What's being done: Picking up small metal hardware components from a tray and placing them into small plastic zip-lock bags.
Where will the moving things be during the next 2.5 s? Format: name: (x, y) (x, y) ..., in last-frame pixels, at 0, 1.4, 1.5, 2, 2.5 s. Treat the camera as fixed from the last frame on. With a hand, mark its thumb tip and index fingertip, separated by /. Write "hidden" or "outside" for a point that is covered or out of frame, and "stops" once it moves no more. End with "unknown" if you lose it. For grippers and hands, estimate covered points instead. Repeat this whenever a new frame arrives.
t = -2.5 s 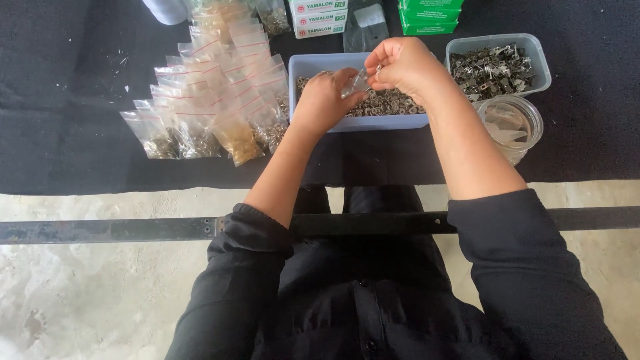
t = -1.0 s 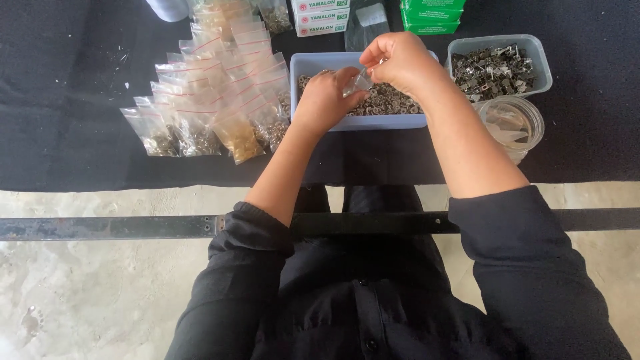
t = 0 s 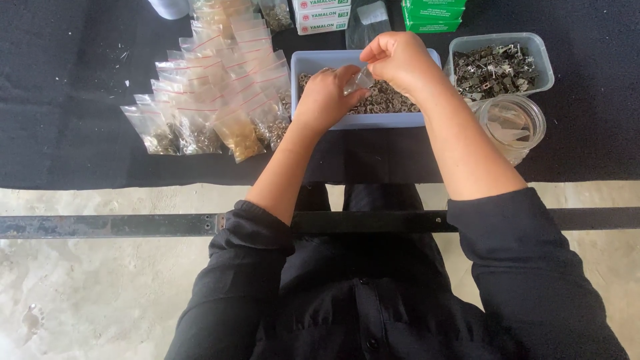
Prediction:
bunch of small silver metal hooks: hidden (371, 96) (374, 94) (394, 79) (386, 79)
right hand: (373, 69)/(362, 61) (372, 114)/(375, 106) (380, 105)/(375, 98) (395, 73)/(389, 63) (389, 79)/(387, 72)

